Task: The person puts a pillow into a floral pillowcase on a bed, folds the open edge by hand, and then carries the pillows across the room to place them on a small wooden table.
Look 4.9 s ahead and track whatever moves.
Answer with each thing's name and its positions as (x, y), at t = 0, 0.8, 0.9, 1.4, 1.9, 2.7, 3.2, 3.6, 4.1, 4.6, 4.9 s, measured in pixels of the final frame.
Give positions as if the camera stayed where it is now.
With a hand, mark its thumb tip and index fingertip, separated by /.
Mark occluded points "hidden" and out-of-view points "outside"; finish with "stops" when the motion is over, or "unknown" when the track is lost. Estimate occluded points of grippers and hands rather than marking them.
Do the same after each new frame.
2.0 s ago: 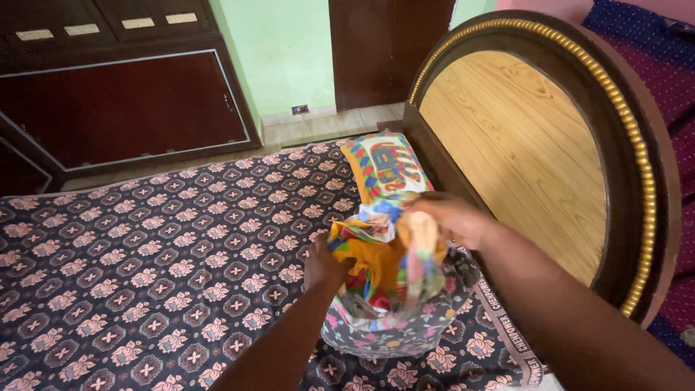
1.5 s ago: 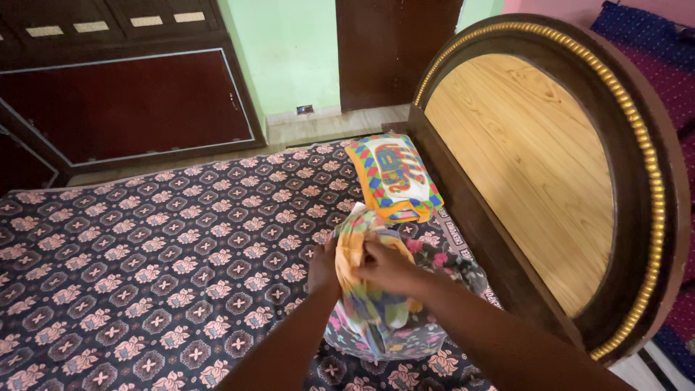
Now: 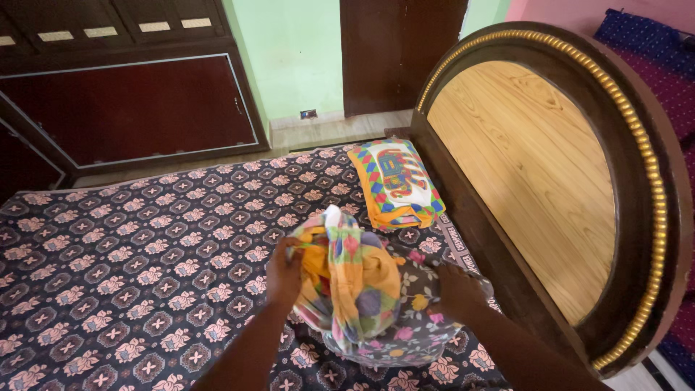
grey floral pillow: (410, 307) (396, 300) (396, 303) (397, 303) (399, 307) (412, 314) (434, 314) (433, 311) (423, 291) (455, 271) (471, 281)
multicoloured orange-trimmed pillowcase: (345, 279) (264, 318) (257, 326) (288, 345) (282, 322) stops
left hand: (301, 252)/(302, 247) (236, 291)/(231, 284) (241, 295)/(240, 287) (294, 307)/(286, 293) (354, 319)/(341, 271) (383, 311)/(369, 281) (414, 304)/(398, 274) (443, 301)/(435, 272) (439, 303)/(433, 273) (352, 264)/(369, 260) (334, 271)/(336, 277)
right hand: (430, 315)/(437, 269) (441, 315)/(450, 268) (440, 315)/(449, 269) (443, 320)/(453, 272) (449, 325)/(443, 284) (476, 311)/(478, 278) (500, 280)/(486, 308) (501, 275)/(480, 294) (489, 266)/(484, 261) (489, 227)/(506, 212) (540, 218)/(529, 219)

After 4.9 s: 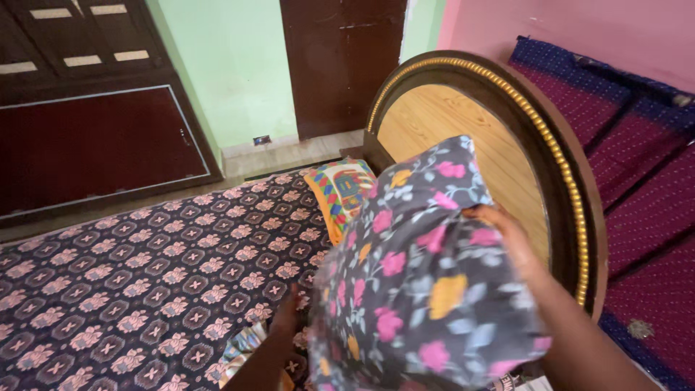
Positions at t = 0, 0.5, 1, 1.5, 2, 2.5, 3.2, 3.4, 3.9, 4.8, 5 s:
grey floral pillow: (418, 280) (450, 293) (454, 325) (513, 373) outside outside outside hidden hidden hidden hidden
left hand: (299, 290)/(303, 296) (310, 285)/(317, 291) (331, 256)/(343, 263) (389, 269)/(391, 271) (475, 268)/(472, 268) (619, 326)/(620, 335) outside outside unknown
right hand: (473, 217)/(466, 219) (528, 238)/(516, 241) (562, 289)/(546, 290) (634, 353)/(611, 348) outside outside unknown

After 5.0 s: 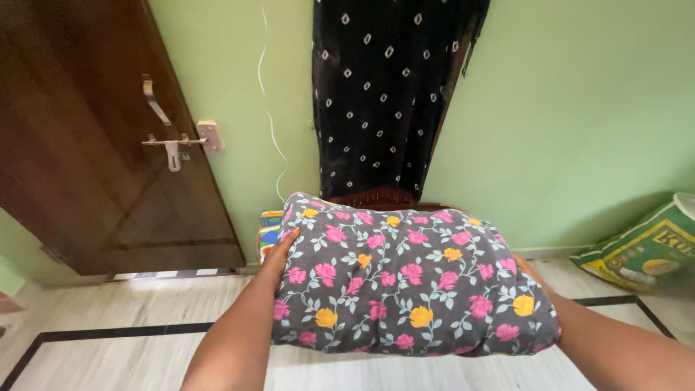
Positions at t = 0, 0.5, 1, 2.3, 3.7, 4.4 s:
grey floral pillow: (406, 280) (447, 272) (435, 259) (436, 247) (418, 257) (424, 243)
left hand: (296, 231)/(303, 235) (347, 227)/(351, 234) (348, 219)/(347, 229) (361, 219)/(364, 226) (350, 235)/(344, 240) (387, 247)/(381, 228)
right hand: (459, 253)/(442, 257) (499, 258)/(482, 263) (501, 231)/(487, 235) (498, 225)/(488, 228) (481, 239)/(472, 246) (470, 246)/(474, 230)

